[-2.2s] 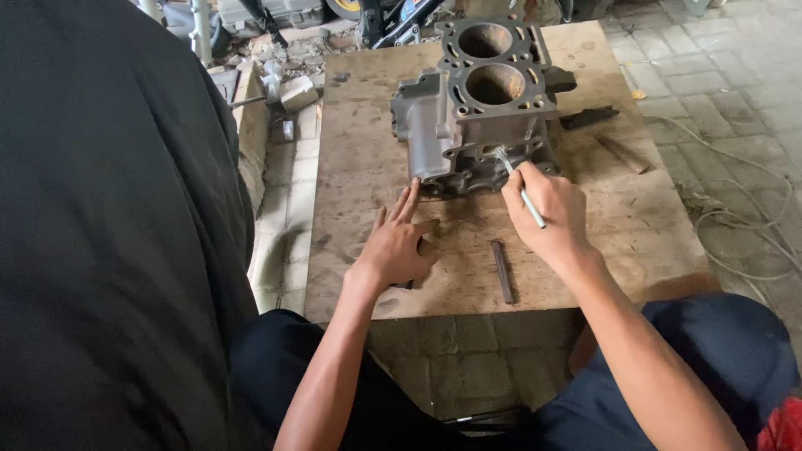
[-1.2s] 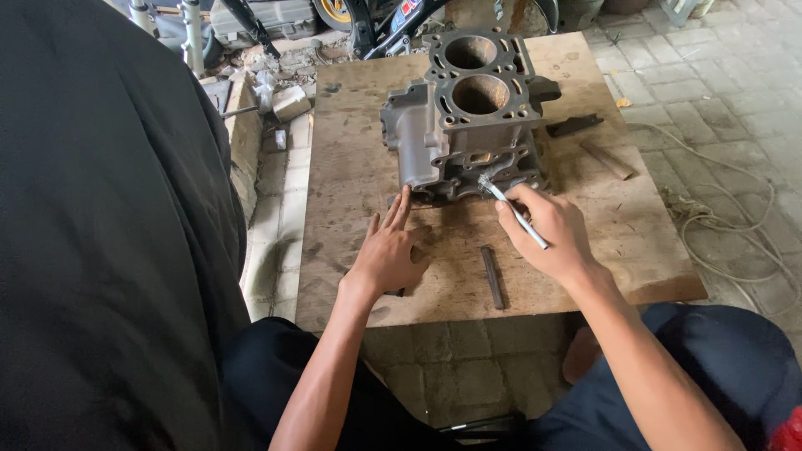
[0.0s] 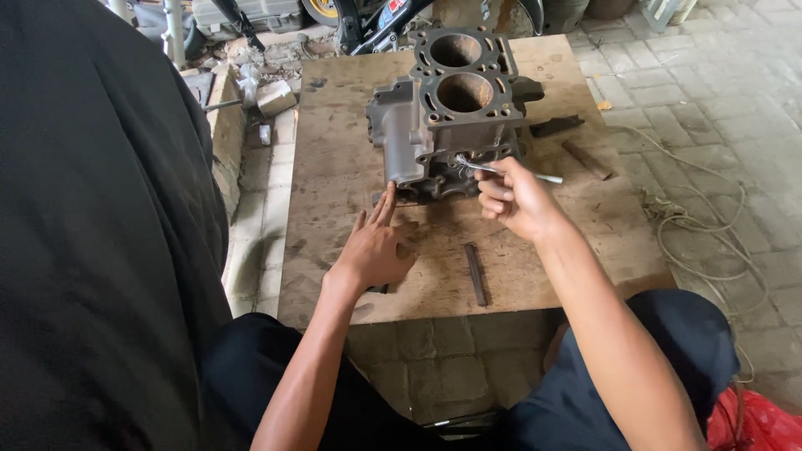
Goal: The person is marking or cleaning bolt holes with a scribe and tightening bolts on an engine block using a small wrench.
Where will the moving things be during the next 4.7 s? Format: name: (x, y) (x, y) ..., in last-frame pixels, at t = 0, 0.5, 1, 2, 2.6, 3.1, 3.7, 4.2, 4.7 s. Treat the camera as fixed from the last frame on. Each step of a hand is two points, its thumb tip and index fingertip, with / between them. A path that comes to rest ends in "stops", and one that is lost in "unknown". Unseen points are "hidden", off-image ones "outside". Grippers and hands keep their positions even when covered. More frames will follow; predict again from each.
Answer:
pale toothbrush-style cleaning brush: (508, 170) (516, 191) (519, 206) (496, 206) (506, 206) (490, 191) (475, 189) (448, 196) (445, 187)
left hand: (416, 257)/(417, 229) (413, 258)/(413, 227) (413, 261)/(414, 228) (411, 260)/(413, 230) (412, 262)/(413, 232) (412, 260)/(412, 232) (470, 189)/(483, 192) (456, 170)/(460, 189) (452, 192)/(462, 206)
right hand: (492, 162)/(478, 176) (486, 191)/(486, 210) (501, 199)/(500, 205) (487, 193)/(482, 208) (489, 196)/(488, 191) (503, 190)/(483, 182) (483, 200)/(472, 190) (435, 237)/(436, 227) (423, 208)/(422, 211)

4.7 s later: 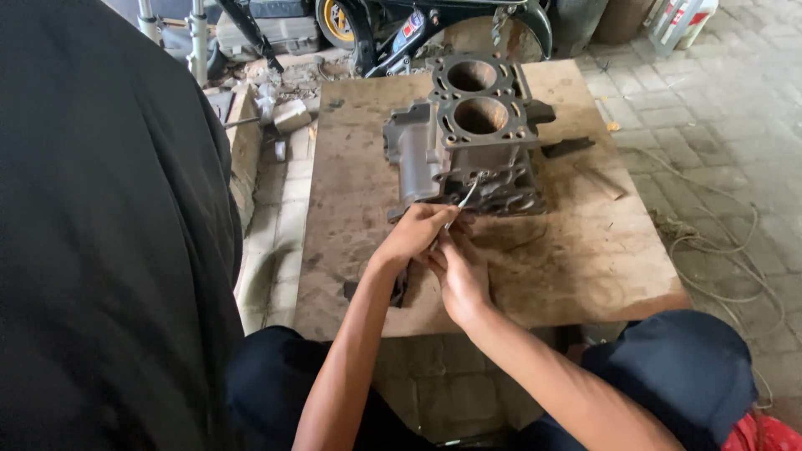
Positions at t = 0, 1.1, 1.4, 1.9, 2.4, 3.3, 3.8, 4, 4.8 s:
pale toothbrush-style cleaning brush: (461, 207) (453, 207) (455, 205) (436, 181) (437, 188) (447, 190) (441, 199) stops
left hand: (468, 211)/(477, 225) (452, 219)/(443, 213) (457, 212)/(447, 219) (437, 185)/(437, 189) (448, 188)/(447, 190) (443, 208)/(447, 195) (437, 207)/(430, 221) (429, 212)/(430, 202) (427, 212)/(425, 208)
right hand: (440, 226)/(438, 229) (435, 240)/(432, 234) (437, 242)/(435, 233) (434, 243)/(422, 234) (467, 241)/(459, 231) (456, 181)/(454, 189) (461, 182)/(450, 183) (462, 178)/(449, 178) (458, 175)/(457, 185)

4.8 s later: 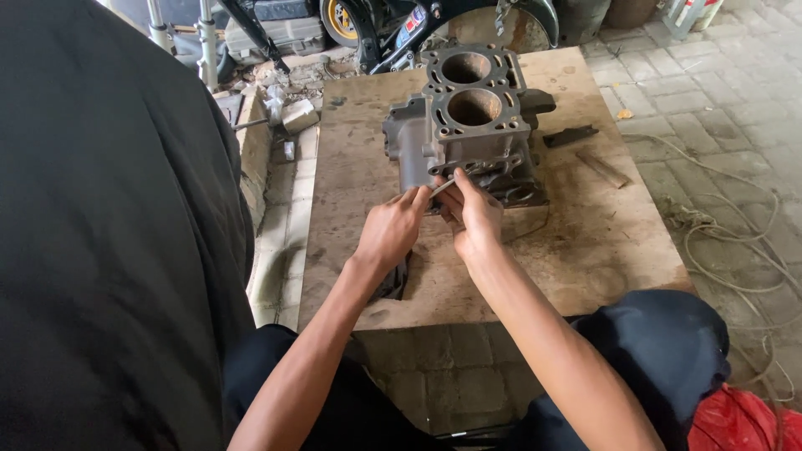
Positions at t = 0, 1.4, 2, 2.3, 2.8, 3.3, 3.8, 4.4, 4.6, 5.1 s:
pale toothbrush-style cleaning brush: (434, 192) (445, 192) (443, 214) (440, 193) (438, 194) (438, 184) (452, 189) (439, 186) (443, 188) (446, 202)
left hand: (424, 205)/(421, 201) (439, 203)/(442, 185) (435, 231)/(434, 211) (437, 202)/(431, 204) (429, 207)/(428, 207) (428, 196)/(434, 184) (435, 208)/(451, 190) (426, 201)/(433, 191) (439, 199)/(440, 194) (432, 213)/(453, 216)
right hand: (453, 168)/(453, 178) (466, 178)/(460, 179) (466, 201)/(455, 199) (443, 233)/(434, 232) (462, 271)/(459, 270) (469, 268)/(471, 271) (472, 269)/(474, 275) (467, 272)/(468, 274) (467, 271)/(466, 270) (468, 268)/(466, 266)

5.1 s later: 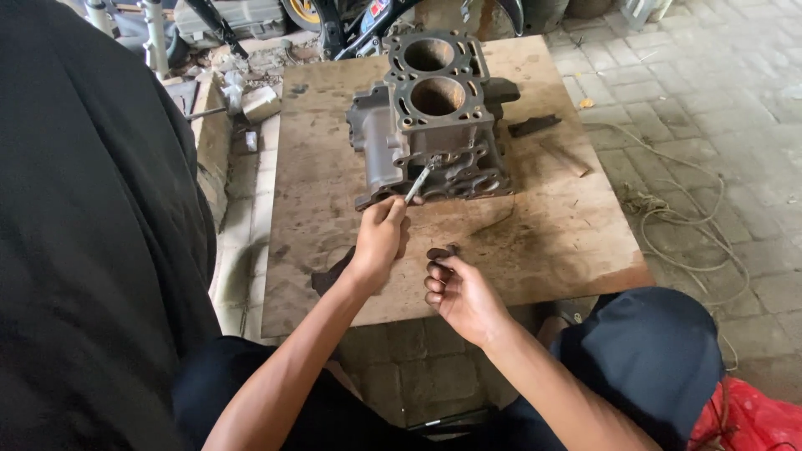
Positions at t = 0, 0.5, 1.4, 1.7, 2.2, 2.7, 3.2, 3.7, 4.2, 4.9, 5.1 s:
pale toothbrush-style cleaning brush: (412, 193) (430, 191) (450, 199) (445, 201) (447, 202) (448, 196) (455, 196) (452, 199) (450, 195) (447, 198) (445, 206)
left hand: (398, 204)/(420, 206) (427, 205)/(438, 203) (454, 189)/(463, 193) (456, 186)/(449, 206) (447, 188)/(461, 190) (462, 193)/(459, 203) (461, 193)/(466, 197) (459, 186)/(462, 197) (458, 186)/(458, 198) (456, 185)/(459, 200) (461, 189)/(450, 205)
right hand: (436, 259)/(434, 257) (436, 257)/(436, 260) (462, 210)/(461, 216) (448, 214)/(443, 228) (453, 220)/(450, 231) (448, 230)/(445, 235) (472, 227)/(460, 227) (461, 225)/(451, 231) (455, 230)/(449, 234) (450, 234)/(446, 242) (453, 238)/(443, 242)

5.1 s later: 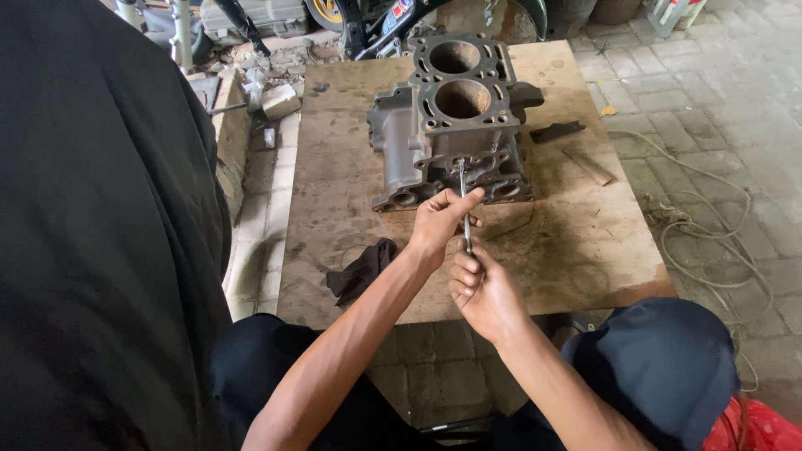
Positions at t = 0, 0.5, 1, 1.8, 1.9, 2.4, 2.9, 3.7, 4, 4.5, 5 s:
pale toothbrush-style cleaning brush: (466, 209) (471, 207) (474, 206) (481, 203) (480, 204) (476, 197) (479, 200) (494, 194) (493, 178) (507, 173) (524, 168)
left hand: (483, 192)/(471, 208) (478, 188)/(485, 206) (479, 198)/(492, 207) (483, 195)/(497, 197) (484, 195)/(493, 200) (492, 195)/(482, 210) (480, 187)/(487, 197) (483, 178)/(501, 185) (480, 170)/(499, 168) (427, 128)/(431, 146) (496, 169)/(491, 161)
right hand: (473, 243)/(462, 245) (476, 240)/(462, 245) (480, 227)/(461, 241) (497, 234)/(489, 239) (496, 233)/(487, 242) (482, 228)/(477, 240) (500, 234)/(488, 230) (509, 213)/(498, 195) (501, 185)/(499, 179) (468, 148)/(500, 161) (500, 149)/(527, 176)

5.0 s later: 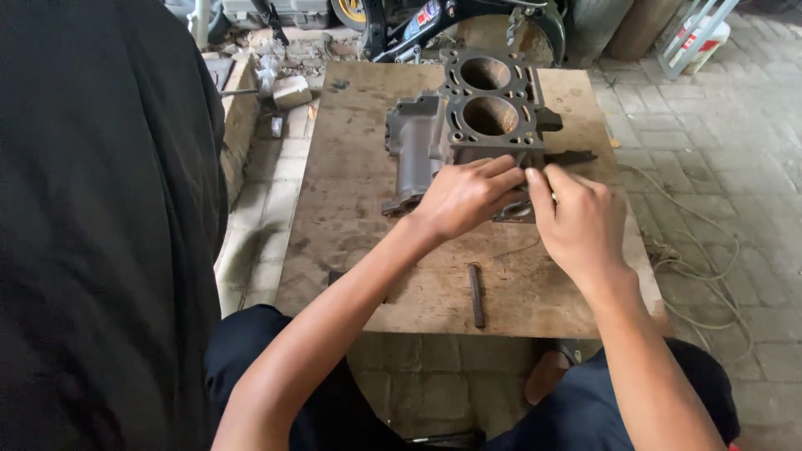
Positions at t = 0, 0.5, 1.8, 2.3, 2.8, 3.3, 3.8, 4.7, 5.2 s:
pale toothbrush-style cleaning brush: (551, 194) hidden (487, 181) (485, 185) (494, 184) (521, 183) (522, 174) (522, 184) (522, 199)
left hand: (522, 192)/(517, 183) (495, 179)/(501, 173) (493, 186)/(488, 183) (480, 185)/(473, 182) (499, 188)/(495, 188) (507, 192)/(516, 190) (444, 150)/(441, 150) (528, 183)/(545, 184) (532, 187)/(537, 208)
right hand: (530, 172)/(553, 203) (502, 177)/(505, 176) (480, 185)/(487, 182) (479, 181)/(490, 187) (501, 182)/(495, 178) (514, 178)/(523, 181) (549, 162)/(560, 177) (555, 182)/(584, 226) (546, 218)/(559, 233)

